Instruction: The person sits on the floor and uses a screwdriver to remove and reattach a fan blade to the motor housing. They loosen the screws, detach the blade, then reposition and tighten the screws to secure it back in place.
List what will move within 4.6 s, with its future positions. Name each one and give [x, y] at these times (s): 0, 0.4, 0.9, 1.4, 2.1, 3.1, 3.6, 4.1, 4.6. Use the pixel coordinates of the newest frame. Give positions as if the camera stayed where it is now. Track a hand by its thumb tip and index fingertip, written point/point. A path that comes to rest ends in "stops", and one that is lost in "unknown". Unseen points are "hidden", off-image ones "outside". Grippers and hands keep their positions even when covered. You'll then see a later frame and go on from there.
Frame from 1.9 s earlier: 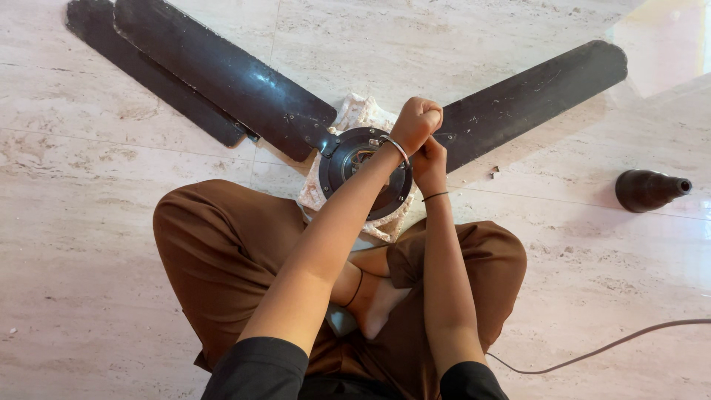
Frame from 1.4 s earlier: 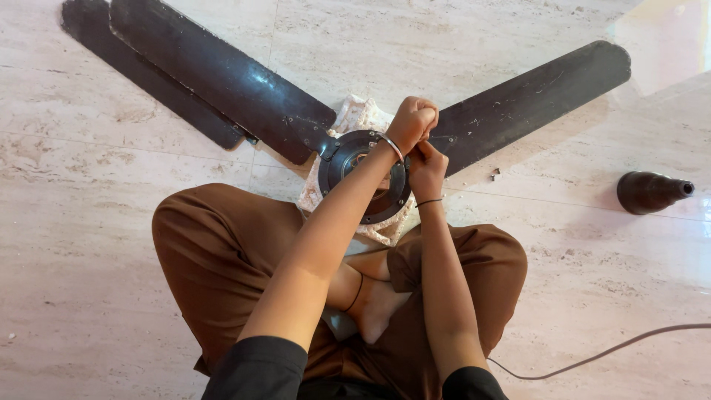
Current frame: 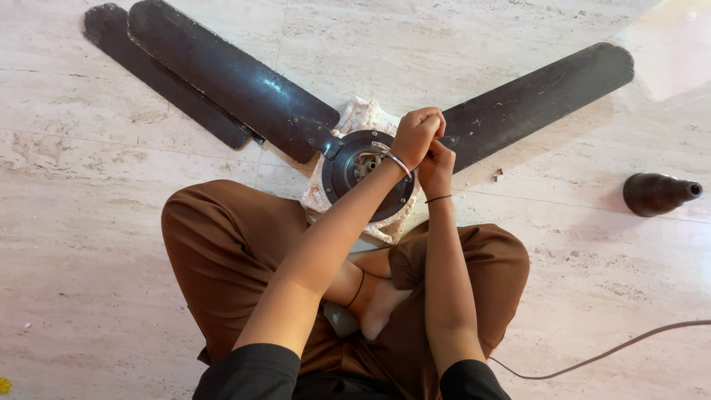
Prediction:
black-handled screwdriver: hidden hidden hidden hidden hidden hidden [263, 161] [269, 177] [269, 163]
black fan motor with two blades: [369, 176] [369, 176] [369, 176] [369, 176] [369, 173] [373, 171] [383, 168] [382, 166] [381, 159]
left hand: [434, 121]/[438, 136] [432, 122]/[435, 136] [434, 111]/[425, 132] [432, 107]/[419, 126] [428, 110]/[417, 129] [331, 94]/[340, 112] [231, 133]/[219, 141] [245, 133]/[232, 140] [240, 129]/[230, 141]
right hand: [423, 148]/[420, 147] [420, 147]/[420, 147] [412, 146]/[420, 150] [431, 139]/[434, 133] [448, 167]/[445, 180] [457, 158]/[449, 164] [471, 152]/[461, 156] [467, 151]/[459, 156] [461, 152]/[456, 150]

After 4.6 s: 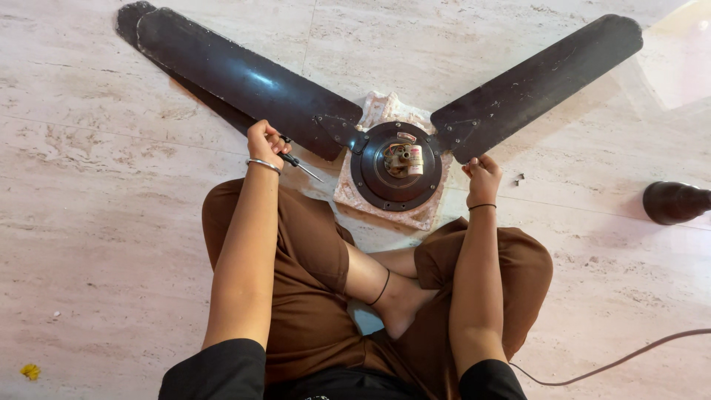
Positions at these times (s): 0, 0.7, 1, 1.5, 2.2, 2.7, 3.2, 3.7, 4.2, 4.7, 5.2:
black-handled screwdriver: [294, 162] [329, 171] [334, 152] [338, 158] [358, 185] [390, 184] [398, 184] [412, 188] [411, 193] [440, 181] [516, 183]
single black fan blade: [200, 94] [200, 94] [200, 94] [200, 94] [200, 94] [196, 67] [188, 90] [113, 133] [183, 93] [282, 37] [519, 149]
black fan motor with two blades: [397, 166] [396, 156] [395, 150] [391, 104] [387, 111] stops
white foam block: [394, 166] [392, 158] [389, 152] [391, 109] [386, 113] stops
left hand: [271, 129]/[261, 139] [338, 139]/[339, 137] [324, 115]/[324, 113] [323, 122]/[322, 121] [322, 140]/[328, 147] [288, 120]/[295, 131] [273, 140]/[278, 146] [245, 163]/[248, 165] [187, 189]/[186, 187] [183, 142]/[184, 136] [377, 172]/[380, 174]
right hand: [473, 159]/[468, 157] [406, 220]/[447, 188] [404, 210]/[447, 178] [410, 156]/[430, 151] [361, 193]/[360, 185] [389, 192]/[388, 182] [398, 191]/[396, 181] [402, 198]/[401, 188] [411, 199]/[409, 188] [445, 182]/[434, 170] [493, 171]/[496, 177]

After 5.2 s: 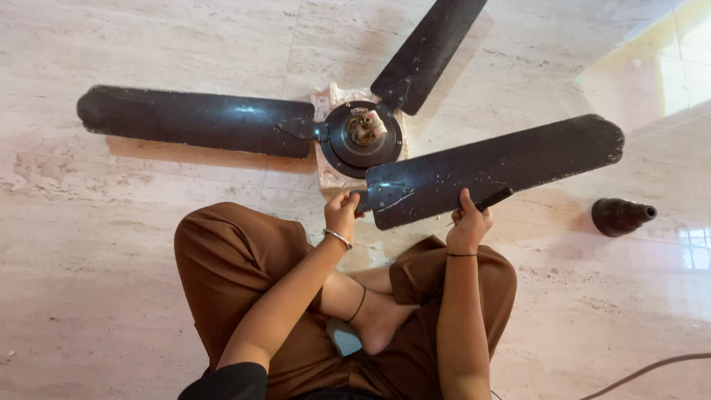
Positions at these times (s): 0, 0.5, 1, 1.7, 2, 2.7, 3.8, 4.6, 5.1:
black-handled screwdriver: [489, 201] [537, 215] [529, 211] [513, 216] [575, 216] [569, 233] [531, 217] [489, 217] [490, 220]
single black fan blade: [491, 170] [533, 184] [536, 189] [517, 197] [572, 171] [570, 182] [549, 198] [495, 206] [497, 203]
black fan motor with two blades: [361, 138] [368, 130] [372, 126] stops
white foam block: [360, 140] [367, 131] stops
left hand: [357, 195]/[360, 196] [339, 169]/[330, 170] [366, 192]/[359, 198] [376, 193]/[372, 198] [391, 204]/[387, 203] [478, 210]/[485, 211] [383, 239]/[382, 237] [361, 224]/[362, 222] [360, 217]/[362, 216]
right hand: [467, 191]/[470, 197] [520, 196]/[518, 208] [511, 192]/[507, 201] [498, 196]/[495, 201] [572, 197]/[565, 199] [564, 211]/[559, 220] [509, 196]/[512, 209] [470, 200]/[471, 205] [470, 199]/[474, 201]

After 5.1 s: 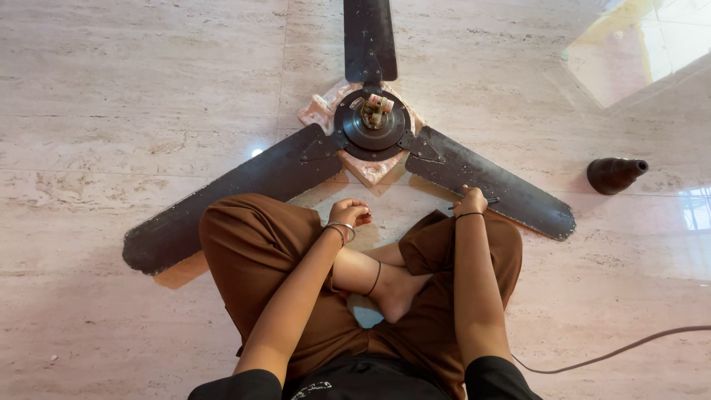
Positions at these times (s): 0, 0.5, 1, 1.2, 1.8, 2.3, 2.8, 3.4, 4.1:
black-handled screwdriver: [487, 201] [451, 192] [388, 186] [374, 195] [381, 191] [417, 173] [431, 168] [448, 164] [451, 156]
left hand: [365, 208]/[366, 207] [361, 201]/[362, 200] [363, 196]/[368, 199] [359, 190]/[372, 199] [360, 193]/[368, 201] [354, 189]/[358, 195] [359, 189]/[359, 193] [361, 195]/[367, 168] [362, 189]/[367, 170]
right hand: [466, 183]/[470, 186] [438, 187]/[441, 189] [378, 193]/[382, 190] [371, 203]/[375, 197] [383, 199]/[384, 193] [411, 180]/[413, 175] [425, 173]/[428, 168] [438, 171]/[441, 166] [437, 159]/[439, 155]

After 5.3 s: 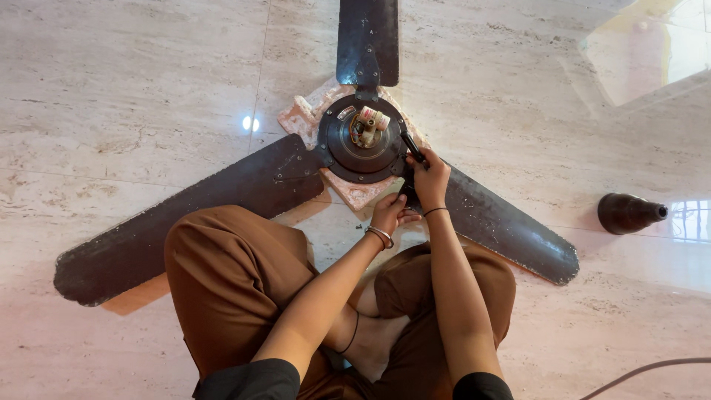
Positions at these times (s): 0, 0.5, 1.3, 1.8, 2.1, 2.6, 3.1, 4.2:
black-handled screwdriver: [416, 153] [419, 145] [413, 145] [407, 144] [409, 144] [409, 139] [409, 140] [434, 137]
right hand: [411, 158]/[418, 149] [422, 155]/[420, 144] [405, 152]/[410, 150] [400, 151]/[407, 147] [401, 154]/[408, 150] [401, 151]/[411, 155] [402, 151]/[410, 154] [426, 141]/[430, 133]

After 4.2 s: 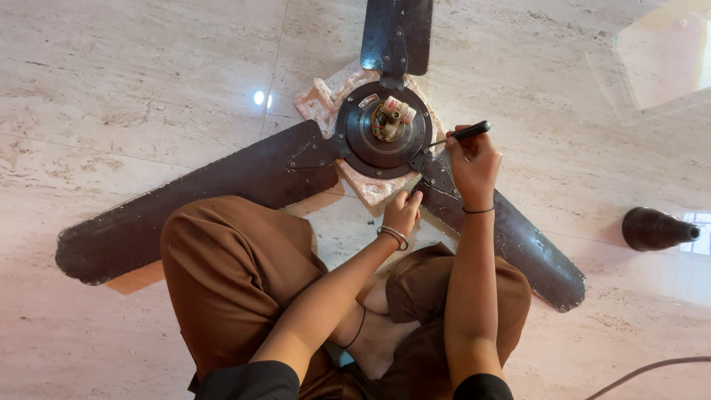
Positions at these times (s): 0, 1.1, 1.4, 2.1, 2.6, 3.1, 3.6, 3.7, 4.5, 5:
black-handled screwdriver: [460, 134] [451, 139] [462, 138] [463, 139] [461, 140] [425, 156] [439, 143] [439, 144] [428, 145] [430, 143]
single black fan blade: [507, 231] [506, 231] [506, 230] [519, 232] [519, 232] [526, 235] [529, 236] [530, 236] [523, 233] [516, 233]
left hand: [420, 192]/[415, 208] [422, 196]/[413, 211] [421, 188]/[420, 203] [420, 190]/[428, 197] [421, 188]/[425, 197] [421, 189]/[425, 195] [422, 191]/[428, 195] stops
right hand: [451, 138]/[457, 129] [441, 140]/[450, 136] [450, 141]/[461, 133] [450, 141]/[461, 134] [450, 147]/[456, 133] [412, 163]/[425, 151] [432, 148]/[439, 145] [431, 149]/[438, 147] [424, 151]/[433, 151] [422, 149]/[433, 151]

